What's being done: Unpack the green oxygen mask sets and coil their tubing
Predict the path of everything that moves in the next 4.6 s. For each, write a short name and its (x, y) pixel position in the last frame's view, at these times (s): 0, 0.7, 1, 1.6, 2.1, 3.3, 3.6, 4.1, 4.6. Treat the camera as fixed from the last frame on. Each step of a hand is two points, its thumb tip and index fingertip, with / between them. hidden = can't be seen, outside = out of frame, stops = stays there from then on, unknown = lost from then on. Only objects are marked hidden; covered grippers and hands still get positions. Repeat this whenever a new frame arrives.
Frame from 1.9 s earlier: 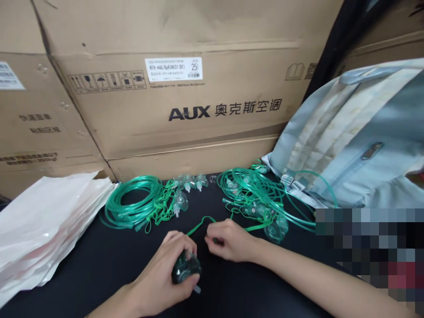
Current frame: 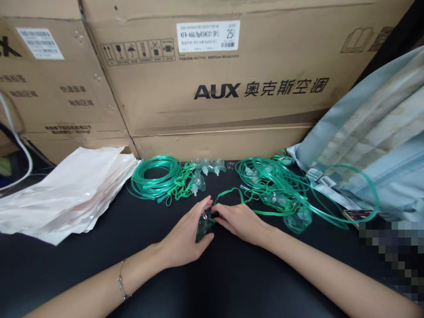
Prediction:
green elastic strap: (227, 193) (222, 204) (234, 193) (235, 207) (205, 147) (184, 185) stops
small metal nose clip: (205, 216) (202, 211) (204, 212) (205, 216) (204, 219) (204, 215) (214, 215) stops
left hand: (210, 234)/(212, 197) (207, 229)/(211, 199) (209, 231)/(212, 198) (229, 230)/(220, 187) (204, 171)/(209, 178) (211, 233)/(204, 209) (211, 221)/(212, 208) (207, 217)/(212, 214) (207, 216)/(212, 216)
right hand: (215, 218)/(212, 214) (236, 197)/(236, 202) (212, 220)/(212, 218) (226, 180)/(228, 190) (205, 85)/(205, 91) (215, 192)/(207, 188) (216, 219)/(206, 209) (214, 221)/(203, 212) (213, 218)/(204, 214)

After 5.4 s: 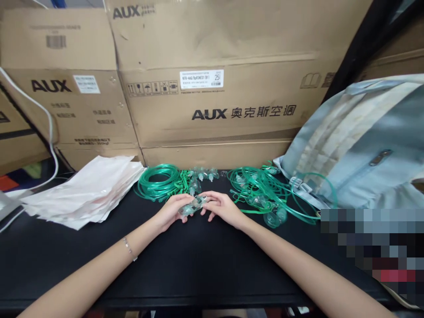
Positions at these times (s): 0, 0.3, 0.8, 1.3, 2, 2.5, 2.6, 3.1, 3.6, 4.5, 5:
clear green oxygen mask: (192, 207) (190, 204) (186, 194) (208, 183) (206, 187) stops
small metal nose clip: (203, 201) (202, 206) (198, 202) (210, 187) (224, 171) (221, 172) (221, 172) (219, 171) (220, 175) hidden hidden
green oxygen mask with strap: (276, 216) (276, 216) (276, 216) (276, 216) (276, 216) (276, 216) (276, 216) (276, 216) (271, 214) (259, 229) (196, 264)
green oxygen tubing: (262, 188) (262, 188) (262, 188) (262, 188) (262, 188) (262, 188) (262, 188) (262, 188) (262, 188) (262, 188) (242, 241)
left hand: (197, 198)/(198, 203) (194, 195)/(195, 199) (187, 189)/(191, 182) (209, 178)/(215, 171) (203, 186)/(207, 186) (204, 188)/(208, 188) (203, 187)/(208, 188) (203, 188)/(207, 187) (204, 183)/(209, 182) (219, 231)/(218, 229) (196, 285)/(213, 275)
right hand: (200, 206)/(197, 197) (202, 205)/(203, 205) (205, 203)/(200, 198) (206, 210)/(200, 209) (226, 174)/(222, 171) (222, 172)/(225, 171) (221, 172)/(224, 170) (218, 173)/(221, 171) (259, 200)/(260, 193) (268, 239)/(265, 223) (267, 212)/(259, 209)

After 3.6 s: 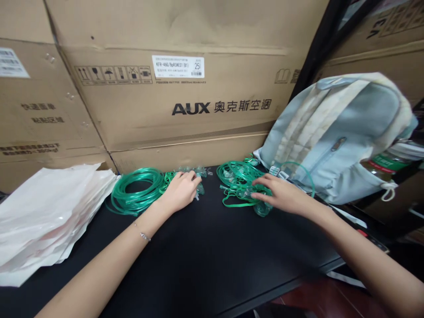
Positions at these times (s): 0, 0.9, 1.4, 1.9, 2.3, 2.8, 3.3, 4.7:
green oxygen mask with strap: (263, 205) (256, 223) (202, 280) (142, 241) (232, 195) (164, 245) (69, 276) (164, 276)
green oxygen tubing: (242, 177) (242, 177) (240, 237) (242, 271) (273, 253) (231, 223) (149, 179) (234, 230)
left hand: (195, 184)/(199, 182) (221, 235)/(219, 233) (208, 307)/(224, 288) (143, 252)/(167, 227) (246, 203)/(251, 192) (176, 243)/(184, 252) (97, 248)/(105, 255) (243, 215)/(234, 219)
right hand: (251, 193)/(250, 185) (265, 231)/(260, 215) (259, 203)/(250, 201) (270, 187)/(253, 181) (243, 208)/(245, 195) (246, 200)/(240, 190) (254, 177)/(247, 171) (251, 262)/(252, 281)

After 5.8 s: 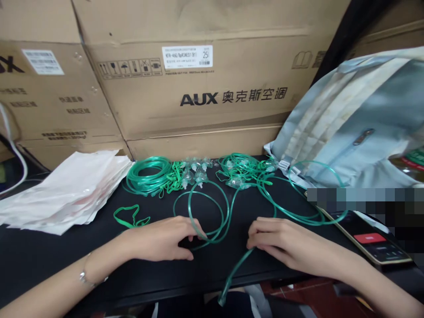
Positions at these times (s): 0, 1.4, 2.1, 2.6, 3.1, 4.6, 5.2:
green oxygen tubing: (202, 215) (201, 211) (207, 212) (208, 218) (209, 220) (202, 184) (213, 208)
green oxygen tubing: (278, 212) (274, 206) (290, 202) (295, 183) (319, 160) (301, 210) (301, 210)
right hand: (259, 243)/(249, 252) (185, 256)/(197, 250) (217, 209)/(221, 209) (315, 116)/(320, 123) (341, 75)/(348, 73) unknown

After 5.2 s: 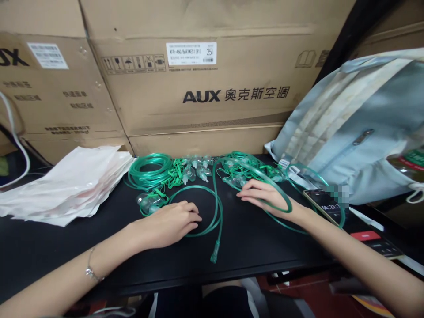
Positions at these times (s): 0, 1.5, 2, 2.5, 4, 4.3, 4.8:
green oxygen tubing: (213, 203) (225, 215) (229, 218) (209, 240) (214, 225) (212, 215) (205, 216)
left hand: (198, 221)/(203, 220) (193, 235)/(203, 242) (197, 240)/(204, 243) (183, 201)/(188, 205) (206, 184)/(202, 197) (179, 210)/(191, 203) (184, 234)/(190, 236)
right hand: (247, 200)/(237, 199) (283, 169)/(272, 172) (304, 113)/(286, 133) (275, 189)/(267, 181) (248, 245)/(237, 229) (239, 232)/(242, 227) (216, 233)/(199, 207)

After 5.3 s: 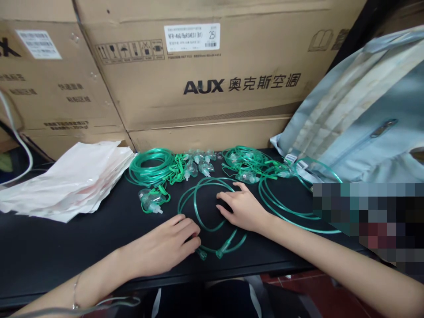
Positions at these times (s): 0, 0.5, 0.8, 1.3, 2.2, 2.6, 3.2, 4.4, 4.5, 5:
green oxygen tubing: (211, 215) (221, 225) (216, 218) (216, 211) (212, 217) (211, 207) (219, 211) (232, 231) stops
left hand: (191, 245)/(194, 247) (211, 231)/(224, 227) (196, 230)/(208, 216) (195, 221)/(201, 216) (235, 204)/(244, 187) (224, 232)/(236, 221) (178, 231)/(194, 231) (201, 226)/(205, 223) (192, 220)/(197, 212) (191, 230)/(196, 216)
right hand: (219, 206)/(217, 201) (240, 216)/(226, 218) (246, 227)/(236, 224) (262, 213)/(256, 213) (236, 210)/(228, 207) (265, 219)/(250, 212) (245, 223)/(236, 220) (214, 224)/(210, 222) (217, 222)/(213, 222) (203, 223)/(204, 219)

